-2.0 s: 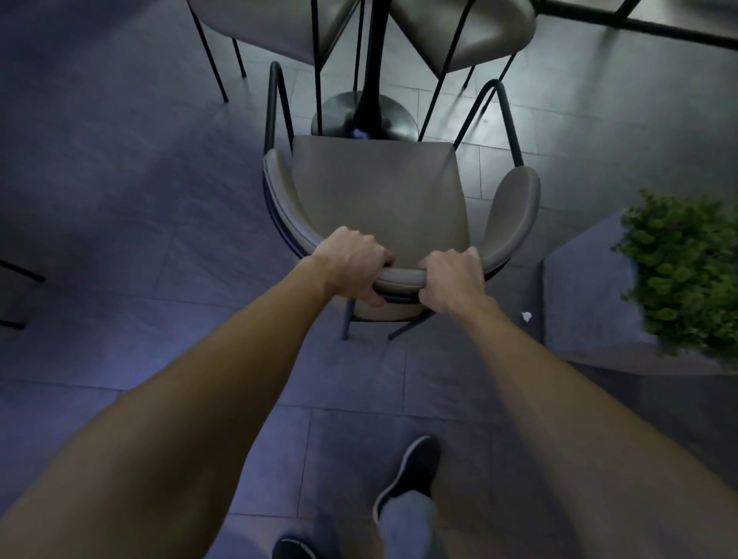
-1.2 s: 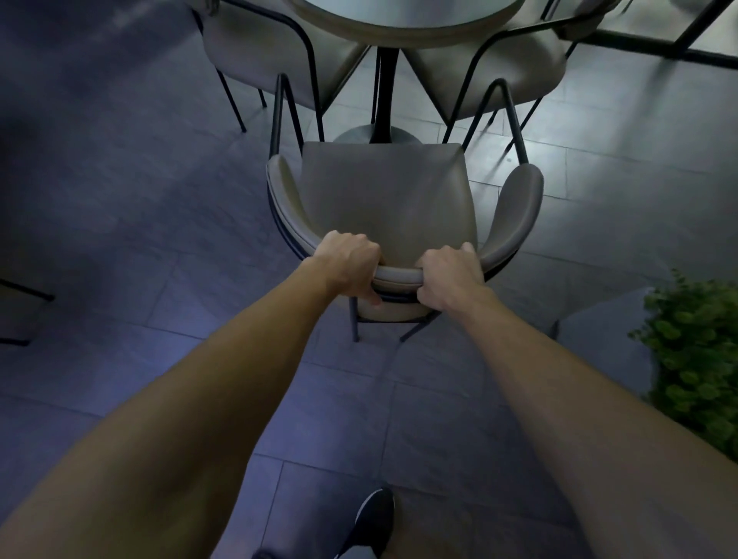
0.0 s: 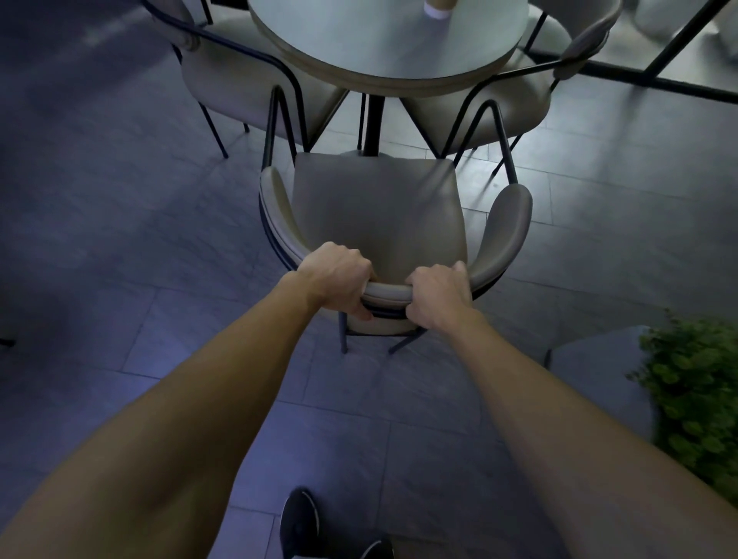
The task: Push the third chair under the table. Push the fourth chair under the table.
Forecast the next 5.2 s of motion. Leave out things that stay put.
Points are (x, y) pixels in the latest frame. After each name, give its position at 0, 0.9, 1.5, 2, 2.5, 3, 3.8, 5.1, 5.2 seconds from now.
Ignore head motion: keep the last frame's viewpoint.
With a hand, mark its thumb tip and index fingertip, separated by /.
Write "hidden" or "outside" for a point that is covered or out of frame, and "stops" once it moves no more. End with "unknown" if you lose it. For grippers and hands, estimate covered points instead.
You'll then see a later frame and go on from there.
beige padded chair with black metal frame: (383, 227) (378, 223) (423, 239) stops
beige padded chair with black metal frame: (496, 98) (496, 98) (496, 98) (496, 98) (496, 98) (496, 98) (496, 98) (482, 79) (484, 78)
left hand: (373, 315)/(364, 286) (375, 308)/(371, 274) (598, 5)/outside outside outside outside outside outside outside
right hand: (415, 297)/(411, 291) (407, 308)/(404, 280) (585, 26)/outside outside outside outside outside outside outside

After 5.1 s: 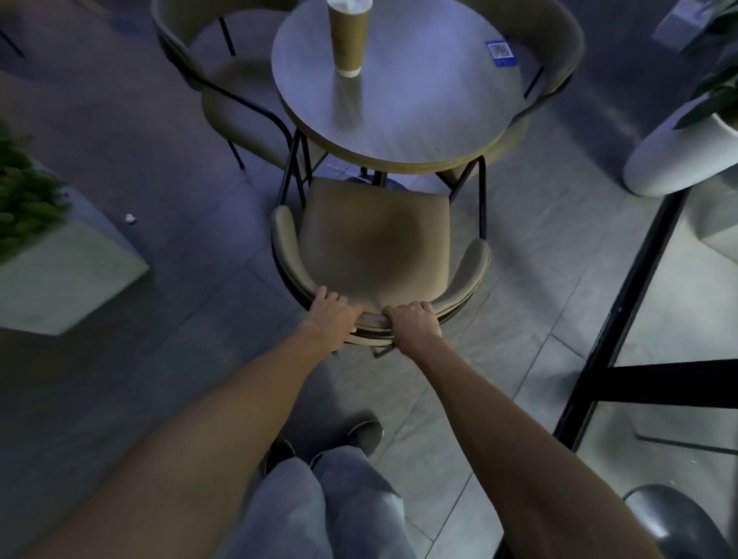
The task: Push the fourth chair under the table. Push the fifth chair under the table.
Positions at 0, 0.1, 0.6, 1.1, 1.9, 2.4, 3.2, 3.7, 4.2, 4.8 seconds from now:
beige padded chair with black metal frame: (376, 256) (376, 258) (376, 270) (377, 277) (382, 279) (382, 279) (517, 165) stops
left hand: (352, 323)/(354, 312) (351, 325)/(355, 315) (354, 346)/(356, 328) (357, 353)/(362, 333) (374, 360)/(379, 340) (373, 363)/(375, 343) (485, 298)/(481, 259) (670, 170)/(650, 141) (681, 49)/(660, 36) outside
right hand: (395, 341)/(389, 320) (395, 343)/(390, 322) (399, 342)/(392, 340) (407, 352)/(397, 350) (425, 355)/(413, 352) (421, 360)/(412, 349) (490, 297)/(492, 262) (665, 193)/(670, 147) (698, 57)/(700, 24) outside

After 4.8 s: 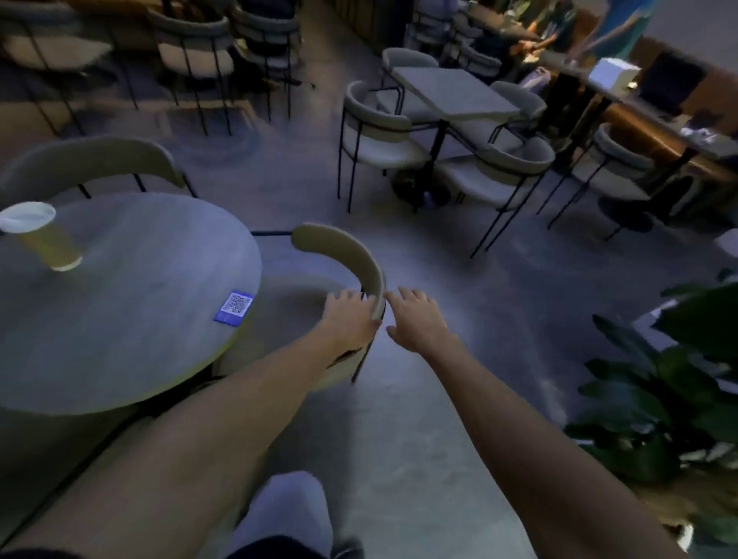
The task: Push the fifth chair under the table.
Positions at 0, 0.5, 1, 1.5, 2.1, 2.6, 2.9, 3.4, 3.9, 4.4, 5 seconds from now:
beige padded chair with black metal frame: (300, 317) (300, 317) (300, 317) (300, 317) (323, 310) (325, 315) (325, 317) (326, 322) (325, 325) (315, 316) (315, 316)
left hand: (380, 318)/(367, 303) (376, 262)/(362, 254) (360, 261)/(347, 264) (381, 278)/(361, 287) (385, 302)/(373, 311) (391, 318)/(378, 325) (395, 324)/(383, 330) (399, 326)/(385, 333) (402, 325)/(385, 335) (401, 261)/(381, 266) (350, 177)/(327, 177)
right hand: (387, 321)/(386, 292) (379, 263)/(372, 250) (370, 244)/(348, 234) (384, 260)/(362, 267) (381, 270)/(375, 279) (389, 283)/(383, 292) (394, 286)/(388, 298) (398, 288)/(391, 299) (402, 290)/(394, 298) (404, 255)/(389, 253) (353, 179)/(331, 169)

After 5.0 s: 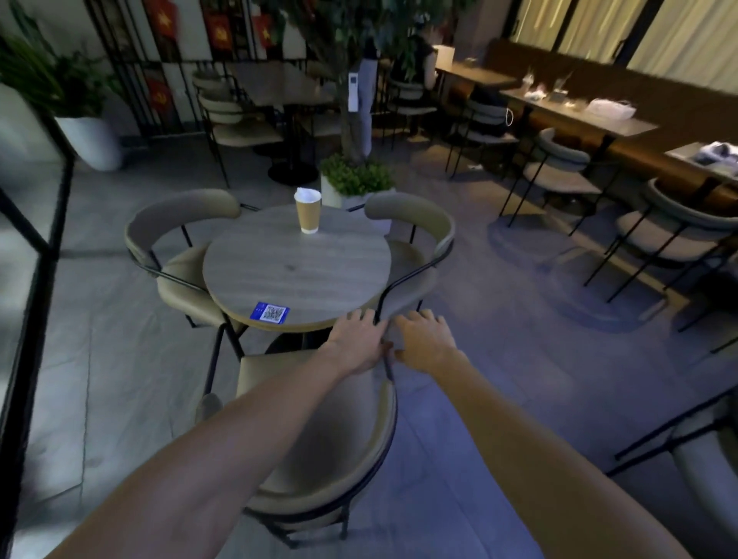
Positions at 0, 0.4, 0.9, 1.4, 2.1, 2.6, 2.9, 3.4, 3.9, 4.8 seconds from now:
left hand: (390, 340)/(383, 318) (480, 284)/(463, 272) (491, 232)/(476, 228) (472, 190)/(462, 190) (450, 192)/(436, 199) (441, 197)/(432, 207) (444, 198)/(439, 209) (446, 212)/(441, 221) stops
right hand: (394, 347)/(398, 319) (489, 294)/(488, 268) (501, 236)/(497, 218) (489, 188)/(480, 177) (454, 185)/(441, 184) (436, 192)/(423, 195) (435, 193)/(428, 200) (435, 203)/(430, 209) stops

